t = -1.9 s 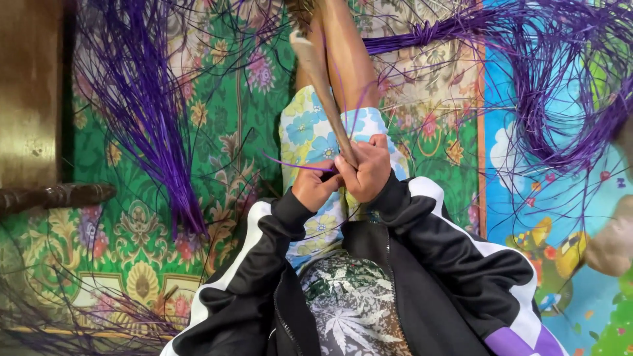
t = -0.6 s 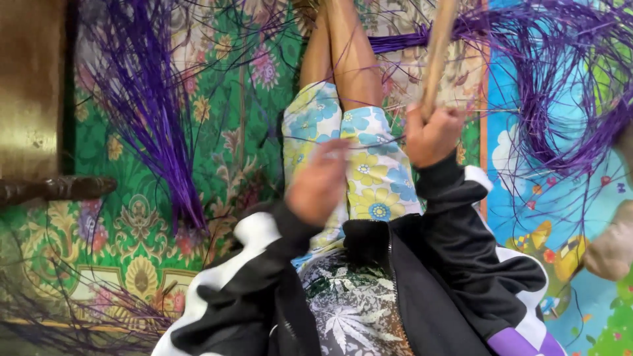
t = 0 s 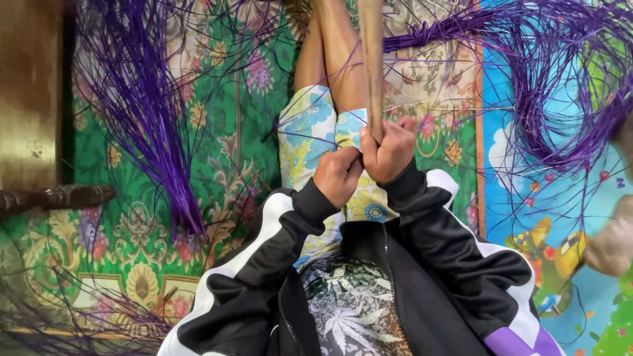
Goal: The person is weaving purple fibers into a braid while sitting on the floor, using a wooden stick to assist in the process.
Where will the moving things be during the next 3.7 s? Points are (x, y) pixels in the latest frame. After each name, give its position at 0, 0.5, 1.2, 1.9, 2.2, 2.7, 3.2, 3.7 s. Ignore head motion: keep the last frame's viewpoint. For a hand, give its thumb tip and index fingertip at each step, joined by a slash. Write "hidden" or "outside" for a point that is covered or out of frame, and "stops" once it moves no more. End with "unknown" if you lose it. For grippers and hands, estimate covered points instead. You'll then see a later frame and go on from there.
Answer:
wooden stick: (372, 64) (484, 50) (371, 73) (475, 51) (541, 57) (380, 70) (437, 48) (584, 84)
small bunch of thin purple strands: (356, 150) (360, 148) (356, 151) (357, 145) (335, 142) (357, 146) (377, 163) (333, 141)
left hand: (361, 157)/(360, 167) (308, 173)/(313, 174) (361, 165)/(358, 169) (315, 215)/(303, 227) (245, 164)/(216, 181) (357, 158)/(361, 149) (366, 189)/(365, 192) (99, 151)/(108, 147)
right hand: (361, 124)/(374, 141) (442, 98)/(448, 103) (366, 148)/(368, 136) (435, 102)/(443, 107) (482, 105)/(486, 108) (359, 130)/(367, 137) (399, 103)/(407, 115) (526, 119)/(521, 128)

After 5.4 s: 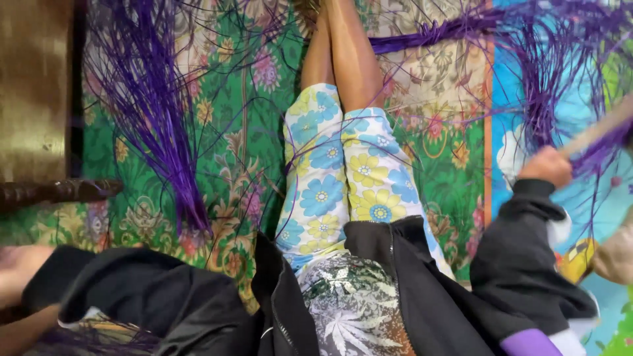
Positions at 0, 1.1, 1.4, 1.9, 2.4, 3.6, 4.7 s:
wooden stick: (599, 129) (401, 81) (403, 84) (443, 71) (454, 65) (373, 84) (563, 63)
small bunch of thin purple strands: (336, 138) (326, 127) (328, 138) (341, 141) (364, 150) (370, 169) (358, 177)
right hand: (556, 142)/(548, 156) (377, 142)/(376, 152) (378, 143)/(378, 153) (398, 129)/(385, 139) (411, 123)/(407, 140) (371, 150)/(382, 163) (521, 93)/(524, 89)

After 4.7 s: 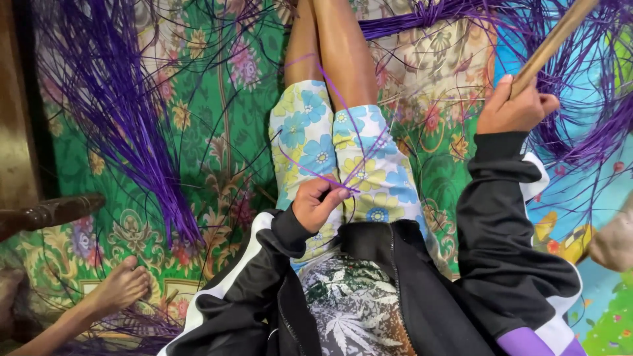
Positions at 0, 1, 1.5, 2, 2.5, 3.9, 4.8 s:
wooden stick: (550, 47) (411, 107) (574, 121) (377, 81) (440, 57) (372, 69) (596, 63)
small bunch of thin purple strands: (346, 176) (353, 174) (343, 168) (360, 181) (357, 188) (345, 160) (299, 132)
left hand: (341, 193)/(344, 196) (352, 179)/(350, 187) (337, 172)/(339, 186) (355, 183)/(353, 195) (351, 198)/(346, 209) (346, 168)/(339, 182) (249, 178)/(247, 180)
right hand: (508, 80)/(511, 76) (373, 163)/(373, 169) (493, 121)/(499, 129) (364, 160)/(374, 156) (399, 113)/(407, 121) (348, 139)/(356, 147) (547, 79)/(534, 90)

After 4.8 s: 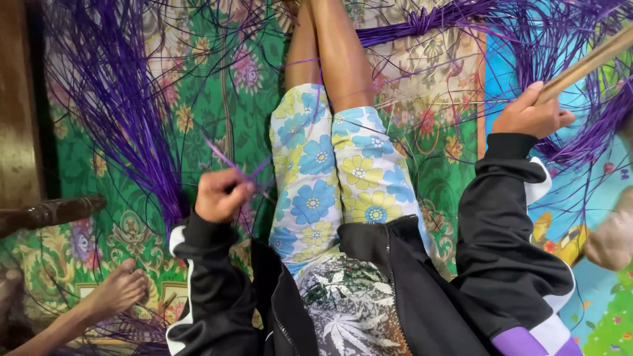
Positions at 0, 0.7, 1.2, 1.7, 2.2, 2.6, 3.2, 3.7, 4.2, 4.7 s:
wooden stick: (586, 65) (401, 53) (372, 57) (413, 55) (511, 44) (582, 84) (395, 58) (447, 46) (515, 58) (364, 56)
small bunch of thin purple strands: (297, 138) (370, 146) (359, 142) (364, 150) (352, 140) (338, 129) (358, 141) (374, 162) (289, 146) (349, 133)
left hand: (247, 184)/(246, 187) (373, 154)/(373, 139) (353, 147)/(353, 148) (365, 156)/(368, 158) (267, 180)/(276, 175) (138, 145)/(135, 139) (363, 149)/(360, 156) (350, 198)/(355, 197) (28, 195)/(25, 179) (330, 144)/(331, 122)
right hand: (539, 82)/(527, 93) (375, 105)/(385, 114) (359, 113)/(374, 128) (372, 112)/(375, 126) (464, 90)/(469, 96) (540, 100)/(540, 107) (360, 127)/(369, 141) (406, 93)/(401, 120) (469, 104)/(471, 106) (357, 120)/(374, 124)

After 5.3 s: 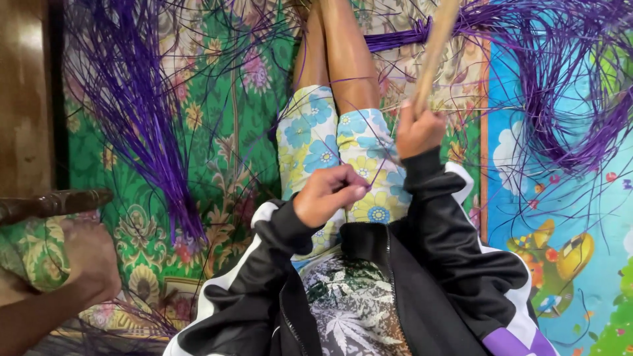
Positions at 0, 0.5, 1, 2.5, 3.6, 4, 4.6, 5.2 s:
wooden stick: (435, 51) (506, 62) (415, 53) (450, 84) (483, 97) (457, 92) (467, 64) (374, 75)
small bunch of thin purple strands: (376, 166) (319, 135) (326, 110) (377, 148) (394, 141) (363, 137) (355, 137) (354, 158)
left hand: (362, 190)/(364, 190) (43, 267)/(42, 241) (260, 122)/(258, 109) (377, 128)/(372, 132) (314, 156)/(323, 139) (369, 130)/(377, 135) (358, 144)/(361, 151) (367, 161)/(358, 171)
right hand: (401, 104)/(412, 112) (463, 108)/(465, 115) (389, 128)/(399, 127) (381, 150)/(396, 152) (395, 137)/(412, 143) (375, 147)/(391, 152) (419, 116)/(406, 124) (362, 131)/(374, 139)

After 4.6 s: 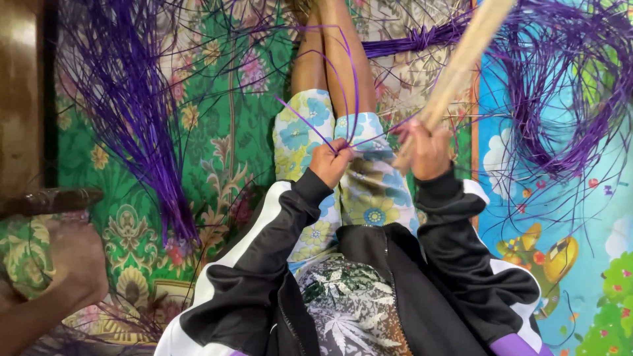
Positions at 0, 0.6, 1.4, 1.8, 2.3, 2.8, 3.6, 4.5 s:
wooden stick: (455, 77) (367, 84) (508, 70) (378, 73) (469, 62) (559, 70) (380, 70) (408, 67)
small bunch of thin purple strands: (348, 144) (347, 164) (303, 151) (348, 157) (337, 171) (325, 144) (354, 165) (359, 161)
left hand: (351, 151)/(353, 158) (359, 168)/(351, 177) (298, 160)/(295, 168) (355, 161)/(348, 174) (342, 188)/(327, 200) (273, 143)/(236, 123) (363, 171)/(353, 173) (370, 165)/(361, 156)
right hand: (410, 125)/(397, 133) (355, 138)/(367, 147) (456, 113)/(458, 120) (356, 138)/(363, 152) (427, 113)/(434, 121) (487, 122)/(488, 124) (363, 138)/(364, 158) (375, 130)/(370, 143)

